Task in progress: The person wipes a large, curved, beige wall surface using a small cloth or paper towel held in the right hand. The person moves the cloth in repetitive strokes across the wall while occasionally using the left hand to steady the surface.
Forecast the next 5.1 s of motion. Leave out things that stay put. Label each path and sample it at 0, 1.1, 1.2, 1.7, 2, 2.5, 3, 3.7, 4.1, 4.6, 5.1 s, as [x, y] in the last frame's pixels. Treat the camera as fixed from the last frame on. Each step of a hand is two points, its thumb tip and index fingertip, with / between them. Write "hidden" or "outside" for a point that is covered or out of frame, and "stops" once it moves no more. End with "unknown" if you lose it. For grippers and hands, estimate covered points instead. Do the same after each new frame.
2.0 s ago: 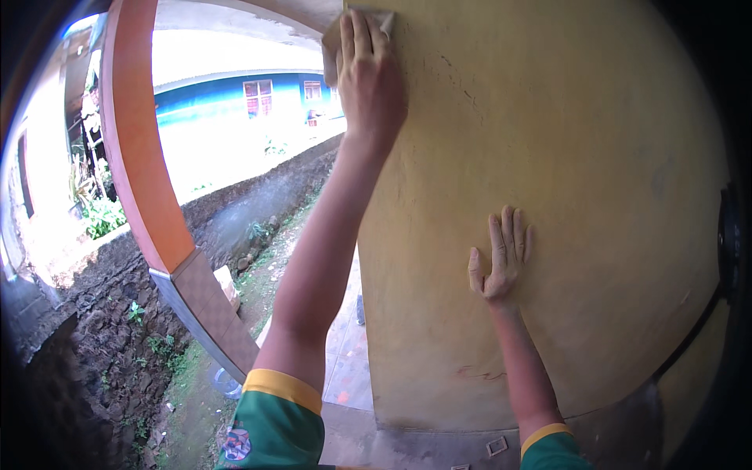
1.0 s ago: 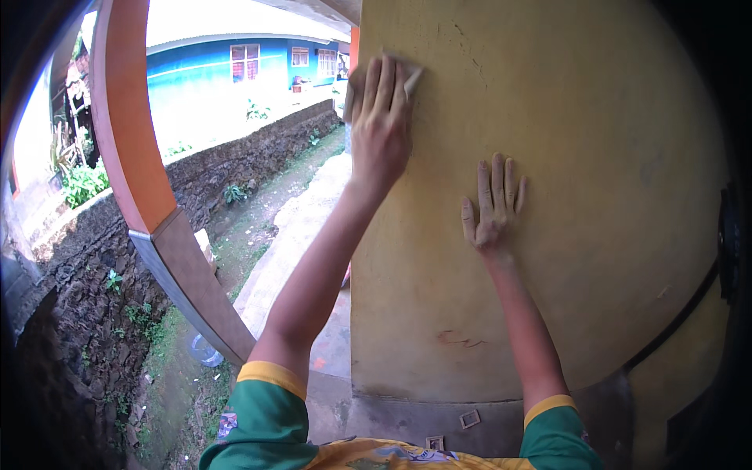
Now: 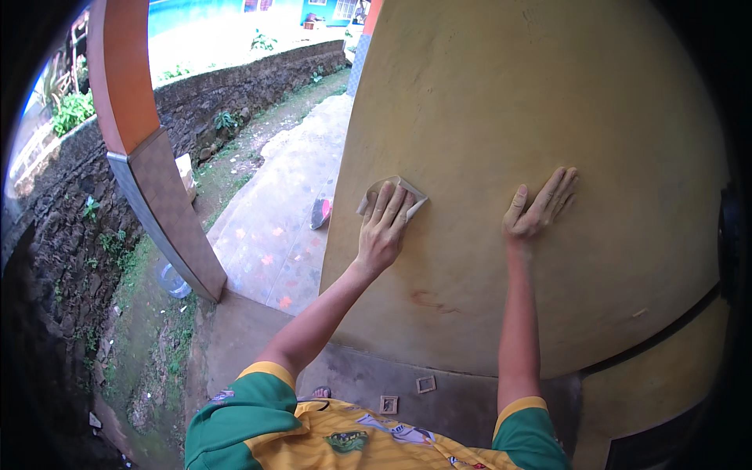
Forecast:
small folded grey cloth or sanding sheet: [392, 201] [394, 134] [403, 113] [414, 97] [420, 187] [408, 181] [454, 162] [473, 187] [472, 199] [460, 200] [515, 130]
left hand: [405, 210]/[415, 185] [424, 157]/[429, 127] [426, 128]/[430, 96] [437, 106]/[446, 76] [431, 204]/[439, 184] [419, 196]/[427, 174] [457, 182]/[479, 167] [473, 206]/[489, 190] [477, 230]/[501, 214] [451, 226]/[468, 216] [486, 150]/[515, 134]
right hand: [523, 184]/[563, 168] [569, 197]/[602, 180] [568, 197]/[600, 180] stops

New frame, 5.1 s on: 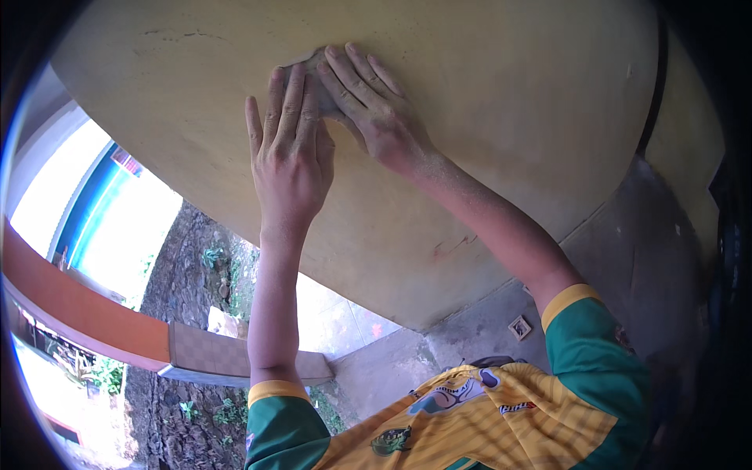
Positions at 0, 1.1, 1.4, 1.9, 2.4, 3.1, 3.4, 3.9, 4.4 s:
small folded grey cloth or sanding sheet: [320, 85] [371, 175] [346, 122] [388, 135] [346, 48] [381, 110] [359, 142] [370, 125] [336, 61]
left hand: [319, 129]/[321, 89] [241, 172]/[183, 175] [238, 179]/[182, 179] [243, 173]/[186, 169] [238, 176]/[184, 172] [240, 176]/[188, 168] [232, 185]/[182, 175] [234, 179]/[186, 168] [236, 182]/[188, 170]
right hand: [345, 112]/[325, 64] [366, 184]/[353, 153] [346, 148]/[333, 108] [384, 151]/[378, 115] [304, 95]/[313, 32] [355, 143]/[349, 102] [341, 180]/[330, 136] [335, 177]/[342, 117] [290, 143]/[299, 66]

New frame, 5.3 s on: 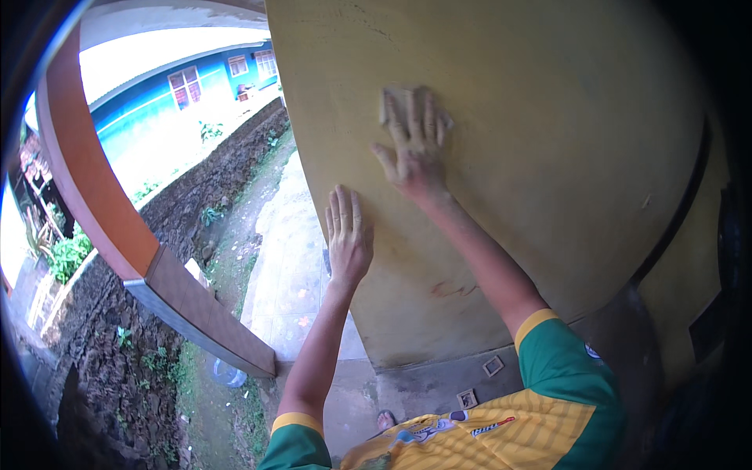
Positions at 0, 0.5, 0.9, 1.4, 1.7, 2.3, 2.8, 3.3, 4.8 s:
small folded grey cloth or sanding sheet: [411, 113] [361, 104] [395, 128] [436, 167] [379, 171] [443, 169] [525, 183] [545, 194] [602, 188]
left hand: [369, 222]/[351, 192] [388, 319]/[356, 297] [357, 414]/[339, 410] [383, 392]/[372, 382] [371, 225]/[361, 189] [362, 153]/[339, 121] [424, 153]/[398, 122] [424, 157]/[404, 124] [538, 161]/[526, 131]
right hand: [373, 152]/[388, 106] [334, 158]/[334, 105] [365, 173]/[368, 121] [404, 201]/[411, 158] [370, 214]/[361, 171] [420, 208]/[428, 161] [493, 205]/[519, 171] [515, 210]/[540, 183] [584, 205]/[599, 178]

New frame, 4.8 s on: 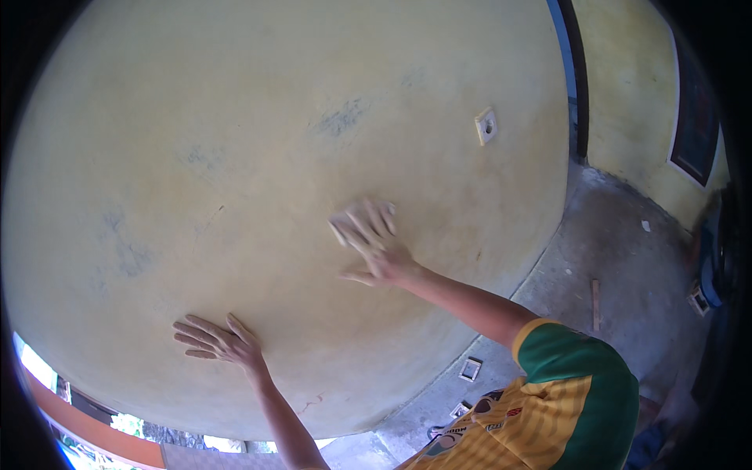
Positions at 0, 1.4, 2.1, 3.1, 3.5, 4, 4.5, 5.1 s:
small folded grey cloth or sanding sheet: [361, 221] [345, 20] [349, 117] [383, 115] [306, 13] outside [364, 78] [376, 62]
left hand: [227, 316]/[186, 317] [229, 306]/[185, 306] [255, 128]/[223, 89] [249, 132]/[225, 95] [255, 142]/[232, 106] unknown
right hand: [341, 277]/[339, 221] [301, 85]/[322, 11] [345, 174]/[328, 108] [370, 153]/[354, 98] [294, 81]/[284, 24] [315, 47]/outside [362, 133]/[336, 78] [371, 115]/[353, 61]

